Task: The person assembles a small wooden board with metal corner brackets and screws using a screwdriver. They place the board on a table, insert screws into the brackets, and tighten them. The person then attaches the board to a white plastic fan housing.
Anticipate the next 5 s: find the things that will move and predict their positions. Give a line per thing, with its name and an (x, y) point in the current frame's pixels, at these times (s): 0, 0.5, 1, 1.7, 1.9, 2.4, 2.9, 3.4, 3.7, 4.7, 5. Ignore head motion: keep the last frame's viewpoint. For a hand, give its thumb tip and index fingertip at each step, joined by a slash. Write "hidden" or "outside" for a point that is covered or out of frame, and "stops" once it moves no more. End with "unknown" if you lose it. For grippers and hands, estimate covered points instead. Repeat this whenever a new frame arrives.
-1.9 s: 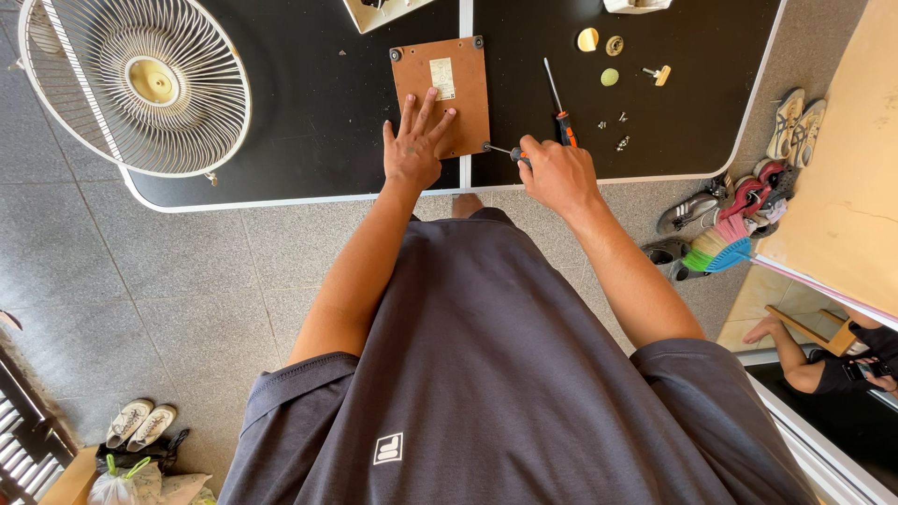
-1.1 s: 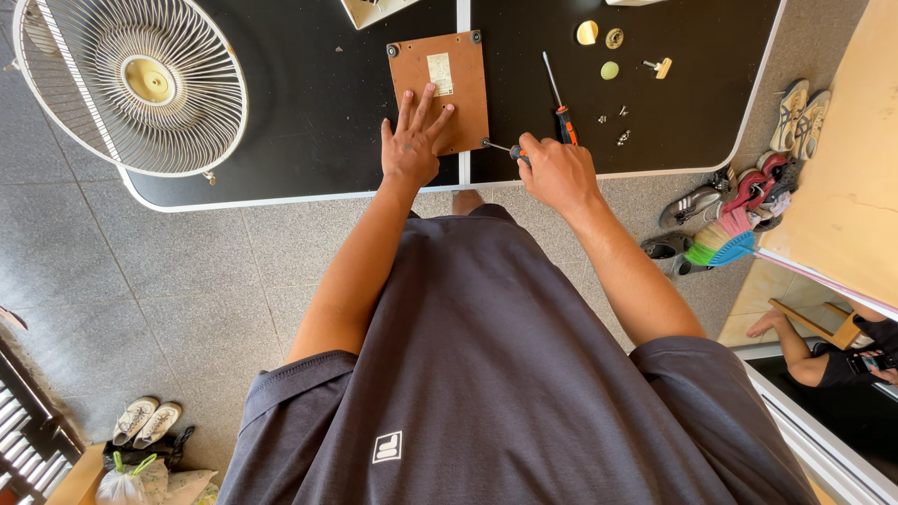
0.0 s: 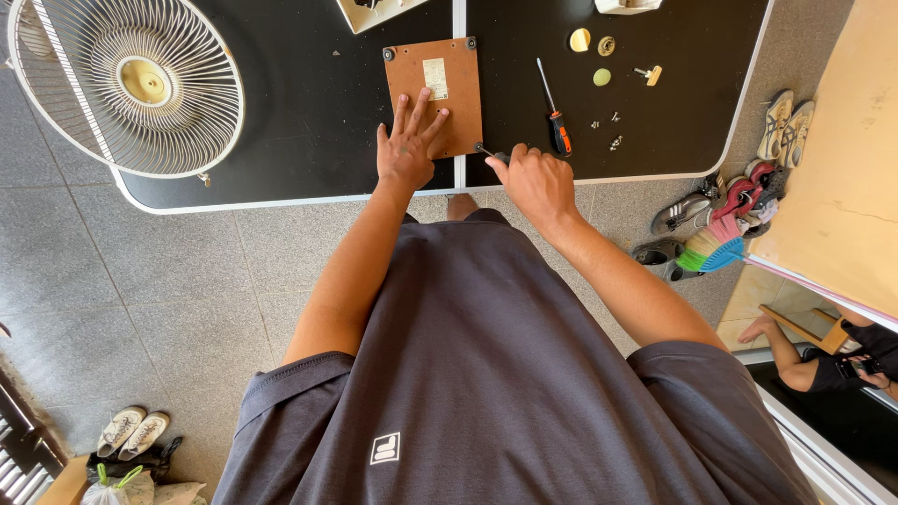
brown wooden board with corner feet: (434, 98) (433, 99) (433, 101) (431, 100) (432, 100) (431, 101) (432, 101) (433, 104) (443, 114) stops
black and orange screwdriver: (498, 157) (498, 154) (497, 156) (496, 159) (492, 158) (496, 158) (501, 154) (505, 162) (528, 99) (511, 71) (515, 63)
left hand: (421, 159)/(446, 111) (421, 158)/(447, 111) (421, 158)/(447, 111) (419, 157)/(446, 110) (419, 157)/(446, 111) (420, 157)/(446, 111) (420, 157)/(446, 111) (421, 156)/(446, 115) (421, 160)/(450, 128) stops
right hand: (492, 165)/(521, 165) (493, 163)/(523, 143) (493, 181)/(509, 149) (487, 174)/(517, 148) (494, 166)/(507, 157) (492, 166)/(520, 163) (497, 171)/(521, 142) (509, 169)/(521, 156) (537, 112)/(548, 98) (519, 77)/(531, 62) (520, 61)/(540, 48)

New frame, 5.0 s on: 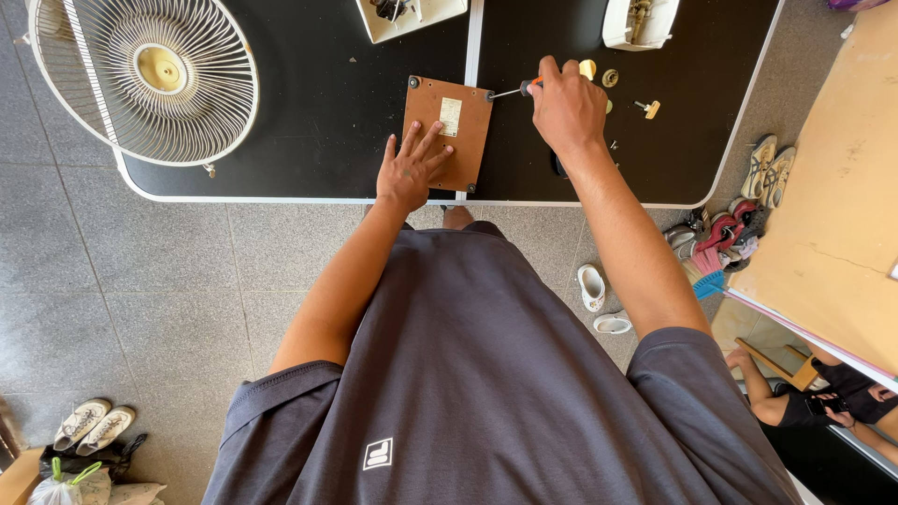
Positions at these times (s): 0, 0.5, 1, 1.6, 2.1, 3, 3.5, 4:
black and orange screwdriver: (525, 88) (527, 88) (534, 91) (515, 97) (519, 84) (510, 85) (511, 89) (510, 99)
right hand: (529, 87)/(550, 77) (536, 82)/(557, 77) (547, 81)/(565, 90) (526, 101)/(538, 85) (508, 91)/(544, 69) (528, 87)/(533, 66) (517, 92)/(531, 73) (509, 106)/(531, 88)

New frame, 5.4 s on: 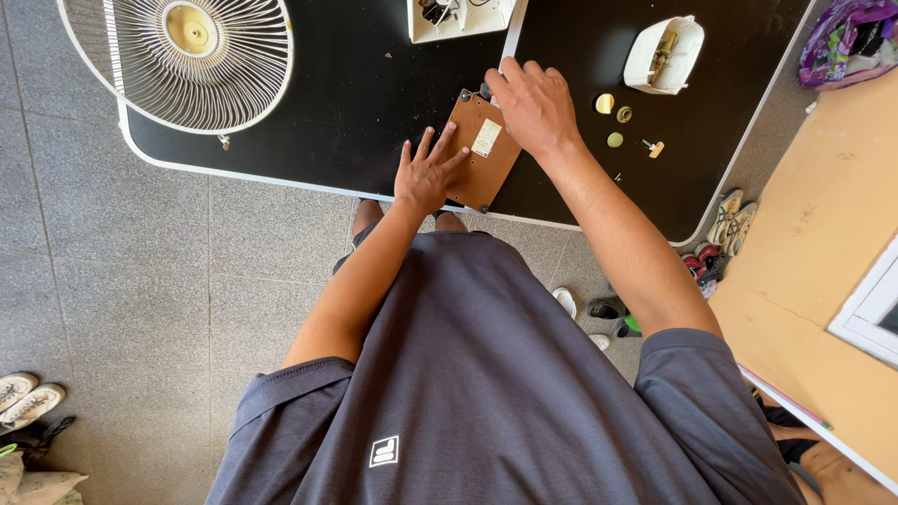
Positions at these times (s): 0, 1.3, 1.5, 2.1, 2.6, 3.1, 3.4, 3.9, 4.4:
black and orange screwdriver: (485, 90) (484, 78) (485, 74) (474, 86) (467, 91) (467, 91) (470, 89) (492, 91) (516, 92)
right hand: (504, 90)/(499, 83) (473, 64)/(509, 47) (508, 72)/(501, 37) (461, 77)/(496, 65) (454, 81)/(491, 77) (456, 88)/(485, 69) (470, 98)/(481, 61) (475, 100)/(477, 63) (531, 85)/(557, 85)

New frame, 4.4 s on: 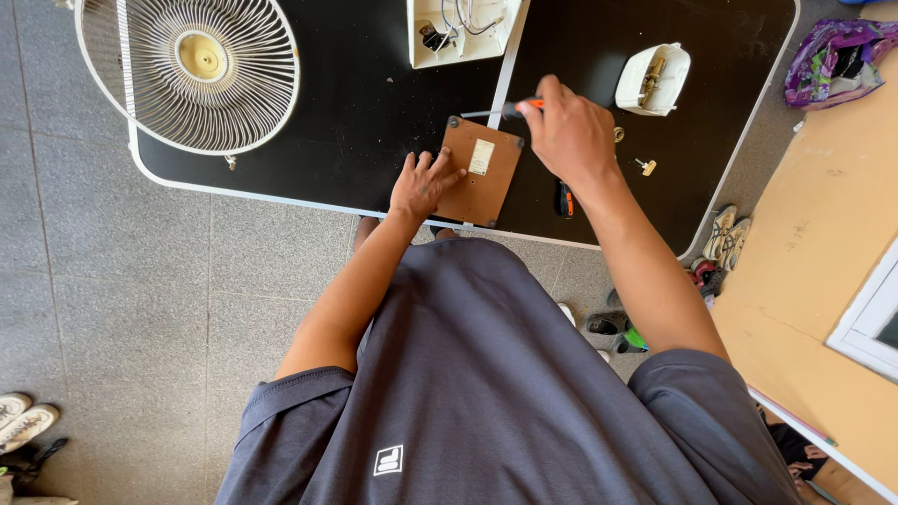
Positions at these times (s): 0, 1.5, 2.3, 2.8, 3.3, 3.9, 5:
brown wooden board with corner feet: (474, 171) (453, 146) stops
black and orange screwdriver: (508, 111) (522, 199) (526, 199) (525, 199) (515, 202) (512, 198) (518, 193)
left hand: (435, 203)/(463, 171) (445, 190)/(445, 149) (439, 186)/(444, 149) (436, 182)/(445, 149) (433, 180)/(443, 148) (430, 180)/(443, 149) (425, 184)/(442, 150)
right hand: (522, 104)/(546, 103) (532, 204)/(538, 193) (536, 203)/(545, 194) (535, 203)/(544, 194) (517, 219)/(522, 203) (510, 205)/(533, 195) (514, 204)/(541, 188)

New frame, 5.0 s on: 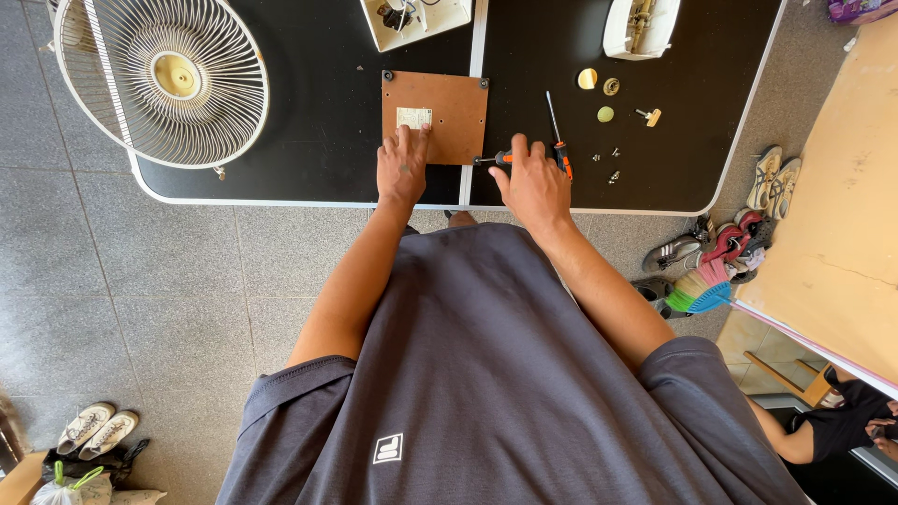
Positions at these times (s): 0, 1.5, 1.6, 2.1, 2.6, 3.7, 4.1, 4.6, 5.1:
brown wooden board with corner feet: (434, 119) (433, 120) (432, 118) (434, 118) (438, 110) (482, 66) outside outside outside
black and orange screwdriver: (500, 159) (500, 167) (506, 162) (531, 129) (533, 128) (550, 143) stops
left hand: (412, 162)/(424, 124) (410, 163)/(423, 125) (409, 162)/(422, 124) (403, 168)/(419, 123) (406, 171)/(379, 122) (418, 83)/(409, 65) outside outside outside
right hand: (496, 171)/(522, 150) (499, 167)/(526, 166) (503, 179)/(524, 155) (550, 137)/(560, 150) (523, 151)/(540, 154) (541, 84)/(541, 80) outside outside outside

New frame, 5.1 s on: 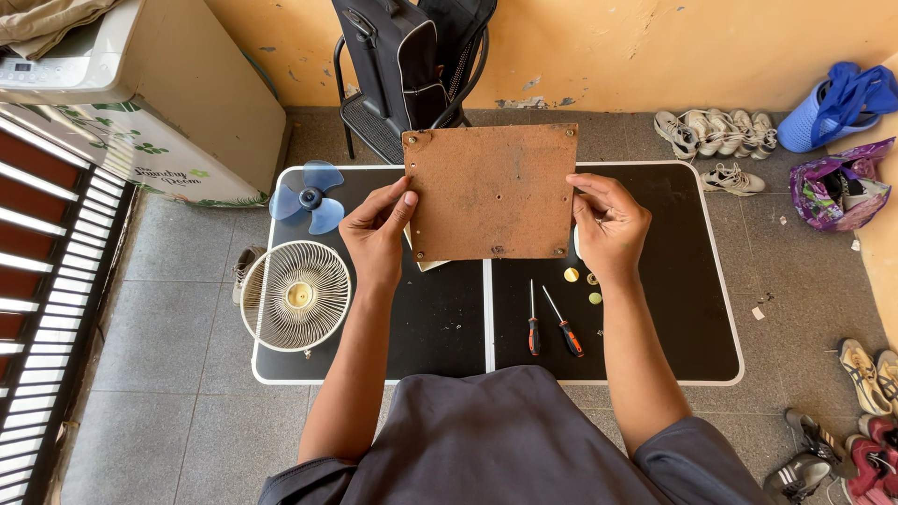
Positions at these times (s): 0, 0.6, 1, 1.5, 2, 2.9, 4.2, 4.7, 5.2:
brown wooden board with corner feet: (491, 192) (492, 210) (493, 211) (485, 221) (475, 232) (511, 252) (520, 263) (503, 233) (495, 228)
left hand: (411, 199)/(404, 181) (410, 209)/(405, 189) (411, 211)/(407, 193) (409, 219)/(407, 203) (411, 232)/(415, 217) (499, 292)/(519, 216) (497, 314)/(521, 234) (495, 312)/(523, 245) (503, 259)/(502, 253)
right hand: (571, 193)/(574, 178) (553, 209)/(559, 193) (553, 214)/(561, 197) (566, 212)/(566, 204) (546, 224)/(554, 216) (501, 264)/(510, 251) (531, 236)/(544, 231) (535, 250)/(548, 219) (498, 275)/(513, 237)

